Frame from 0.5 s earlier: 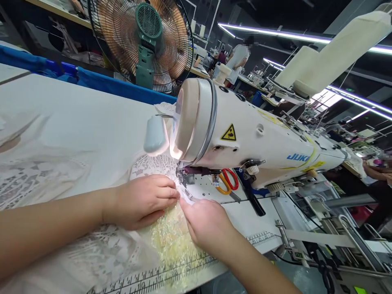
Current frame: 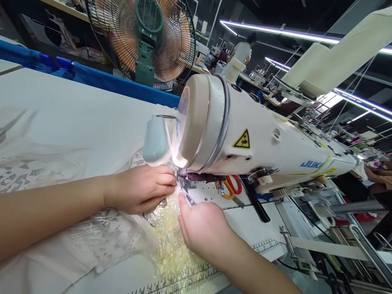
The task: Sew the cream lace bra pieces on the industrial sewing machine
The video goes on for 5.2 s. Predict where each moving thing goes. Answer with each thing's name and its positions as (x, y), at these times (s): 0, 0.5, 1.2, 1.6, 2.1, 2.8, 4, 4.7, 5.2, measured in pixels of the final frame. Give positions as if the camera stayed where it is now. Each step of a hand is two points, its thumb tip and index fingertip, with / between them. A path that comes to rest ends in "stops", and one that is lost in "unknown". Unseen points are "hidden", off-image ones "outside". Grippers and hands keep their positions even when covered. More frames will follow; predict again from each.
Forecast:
cream lace bra piece: (126, 208) (125, 200) (138, 225) (147, 224) (155, 219) (157, 205) (161, 186) (164, 176) (165, 177)
left hand: (163, 196)/(176, 196) (163, 181)/(171, 181) (164, 188)/(147, 193) (150, 200)/(159, 200) (159, 190)/(165, 190) (164, 175)/(162, 180) (159, 191)/(164, 170) unknown
right hand: (190, 231)/(179, 194) (190, 232)/(180, 196) (139, 270)/(143, 250) (179, 238)/(174, 232) (184, 221)/(178, 208) (186, 211)/(182, 206) (192, 234)/(180, 189) (206, 252)/(184, 217) (213, 253)/(191, 236)

